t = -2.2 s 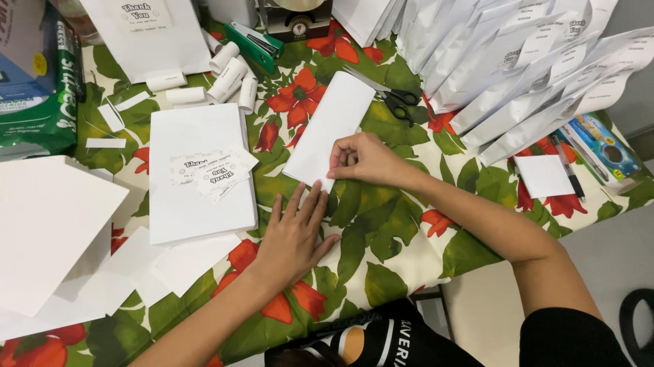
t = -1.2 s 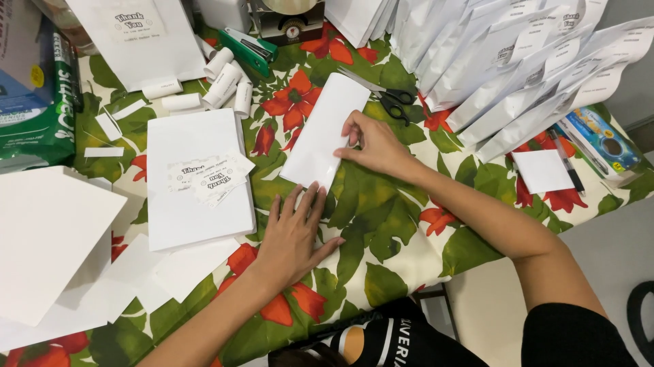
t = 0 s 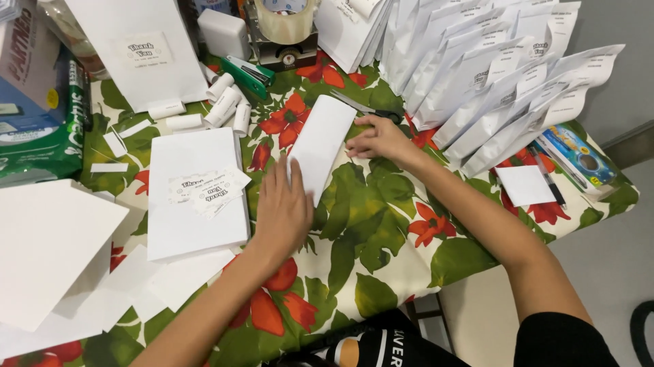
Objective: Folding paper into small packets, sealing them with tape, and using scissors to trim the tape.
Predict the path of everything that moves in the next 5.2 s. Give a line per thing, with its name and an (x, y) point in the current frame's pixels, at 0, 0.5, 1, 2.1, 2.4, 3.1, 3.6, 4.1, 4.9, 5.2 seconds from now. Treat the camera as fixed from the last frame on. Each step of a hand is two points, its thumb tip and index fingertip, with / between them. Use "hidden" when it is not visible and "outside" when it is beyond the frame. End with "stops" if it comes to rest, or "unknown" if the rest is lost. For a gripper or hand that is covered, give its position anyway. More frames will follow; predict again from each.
white folded paper packet: (321, 148) (311, 136) (335, 164) (346, 166) (345, 167) (333, 191) (333, 192) (335, 194) (332, 199) (332, 203)
left hand: (309, 192)/(294, 162) (318, 186)/(282, 141) (351, 204)/(333, 185) (350, 206)/(346, 206) (351, 202)/(344, 201) (312, 152)/(314, 156) (310, 151)/(314, 154) (309, 154)/(312, 152) (308, 158)/(310, 156) (305, 139)/(310, 158)
right hand: (348, 144)/(355, 125) (316, 112)/(316, 110) (335, 126)/(335, 133) (341, 124)/(335, 132) (346, 132)/(341, 134) (334, 147)/(327, 147) (336, 149)/(331, 148) (336, 154)/(331, 146) (330, 158)/(329, 150) (330, 164)/(325, 148)

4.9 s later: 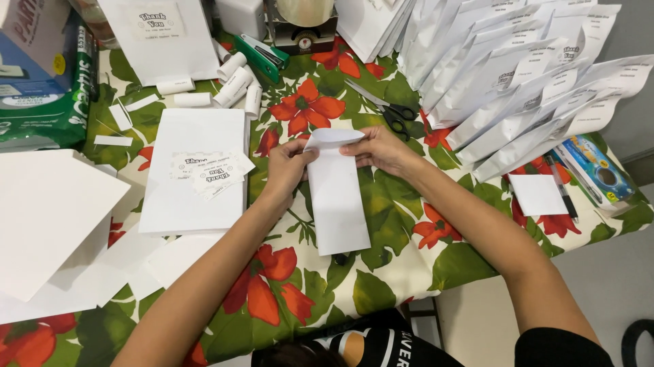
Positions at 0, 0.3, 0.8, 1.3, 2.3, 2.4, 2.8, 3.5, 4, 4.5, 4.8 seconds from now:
white folded paper packet: (337, 194) (337, 198) (337, 202) (334, 199) (333, 194) (333, 191) (338, 147) (349, 133) (332, 111) (341, 120) (343, 126)
left hand: (317, 151)/(319, 148) (315, 131)/(319, 150) (320, 162)/(319, 150) (318, 159)/(316, 150) (323, 167)/(317, 149) (320, 164)/(311, 149) (304, 148)/(295, 146) (326, 159)/(314, 148) (329, 146)/(314, 139) (333, 164)/(321, 148) (341, 168)/(327, 147)
right hand: (339, 152)/(339, 143) (339, 158)/(335, 142) (341, 161)/(333, 142) (343, 159)/(338, 154) (348, 241)/(334, 233) (349, 232)/(336, 225) (369, 168)/(381, 106) (377, 135)/(367, 109) (343, 152)/(339, 111) (343, 154)/(340, 135) (345, 167)/(339, 140)

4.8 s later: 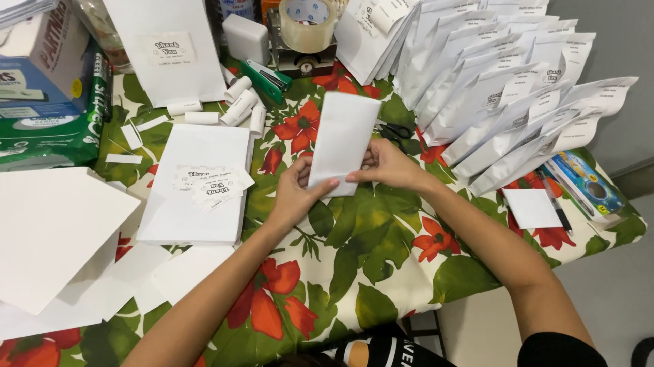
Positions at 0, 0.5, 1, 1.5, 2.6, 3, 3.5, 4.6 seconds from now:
white folded paper packet: (343, 143) (318, 143) (308, 146) (311, 138) (311, 125) (328, 133) (329, 124) (334, 145)
left hand: (342, 182)/(328, 162) (311, 157)/(313, 155) (304, 156)/(305, 153) (318, 170)/(305, 152) (321, 161)/(306, 141) (329, 169)/(319, 142) (340, 186)/(321, 152) (326, 189)/(325, 166)
right hand: (345, 181)/(340, 156) (335, 188)/(338, 186) (340, 192)/(336, 190) (338, 179)/(342, 161) (337, 176)/(337, 167) (340, 173)/(338, 159) (347, 171)/(349, 160) (346, 140)/(341, 103)

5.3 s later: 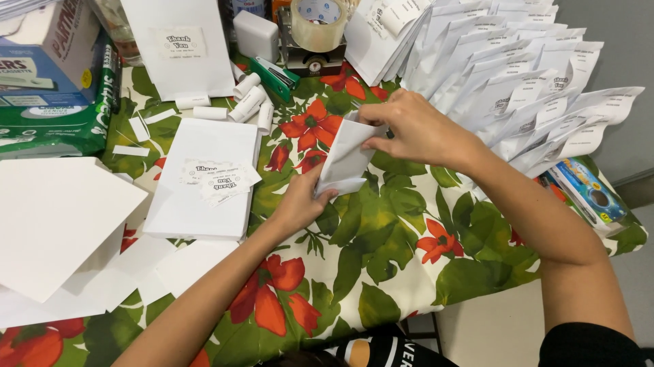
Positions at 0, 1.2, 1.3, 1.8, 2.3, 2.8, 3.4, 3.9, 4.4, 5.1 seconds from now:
white folded paper packet: (347, 155) (335, 140) (342, 147) (343, 158) (343, 164) (346, 176) (345, 188) (347, 199) (346, 203) (351, 197)
left hand: (338, 192)/(337, 175) (337, 183)/(328, 172) (339, 192)/(334, 178) (330, 135)/(332, 130) (332, 141)/(332, 132) (332, 150)/(340, 140) (320, 162)/(344, 129) (341, 171)/(343, 157) (336, 179)/(335, 156) (325, 197)/(326, 172)
right hand: (363, 150)/(365, 132) (351, 162)/(367, 88) (344, 183)/(347, 132) (343, 190)/(342, 154) (351, 141)/(348, 135) (365, 149)/(361, 140) (371, 161)/(365, 154) (365, 178)/(355, 151) (359, 177)/(351, 162) (326, 119)/(326, 101)

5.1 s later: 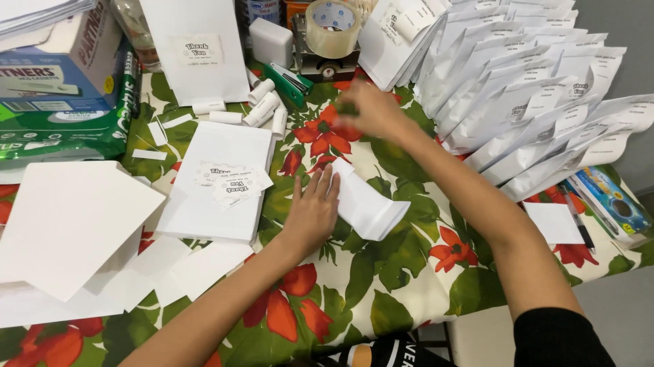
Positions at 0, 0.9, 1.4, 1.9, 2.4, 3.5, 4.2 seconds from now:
roll of clear tape: (332, 28) (363, 101) (401, 117) (396, 140) (402, 138) stops
black-handled scissors: (409, 131) (409, 131) (409, 131) (409, 131) hidden (414, 142) (499, 83)
left hand: (336, 201)/(338, 177) (319, 157)/(310, 127) (378, 127)/(377, 92) (376, 102)/(376, 100) (391, 77)/(388, 81) (406, 61)/(401, 68) (404, 52)/(403, 58)
right hand: (338, 124)/(338, 106) (372, 147)/(381, 127) (397, 163)/(406, 146) (382, 204)/(395, 150) (382, 148)/(385, 138) (420, 158)/(434, 151) (512, 130)/(526, 70)

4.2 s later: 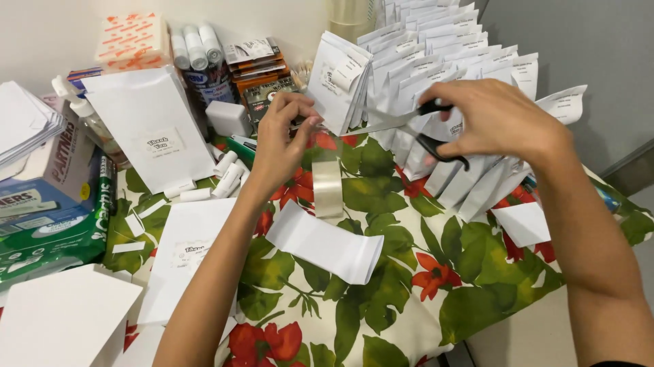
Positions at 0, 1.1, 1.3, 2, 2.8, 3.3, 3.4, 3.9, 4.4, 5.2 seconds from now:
roll of clear tape: (327, 190) (327, 190) (327, 190) (327, 190) (327, 190) (327, 190) (327, 190) (319, 190) (301, 158) (258, 103)
black-handled scissors: (406, 122) (383, 131) (382, 128) (381, 130) (380, 129) (396, 124) (383, 167) (342, 174) (336, 166) (275, 78)
left hand: (316, 116)/(318, 121) (313, 138)/(317, 117) (312, 138)/(314, 112) (316, 136)/(301, 94) (316, 148)/(261, 93) (327, 156)/(283, 135) (329, 150)/(285, 134) (316, 136)/(283, 135) (244, 124)/(228, 125) (217, 175)/(195, 151)
right hand: (428, 160)/(427, 106) (401, 159)/(394, 128) (399, 159)/(393, 126) (400, 168)/(395, 120) (402, 150)/(392, 129) (389, 165)/(393, 136) (369, 183)/(377, 159) (319, 199)/(338, 171) (327, 182)/(331, 151) (277, 109)/(283, 77)

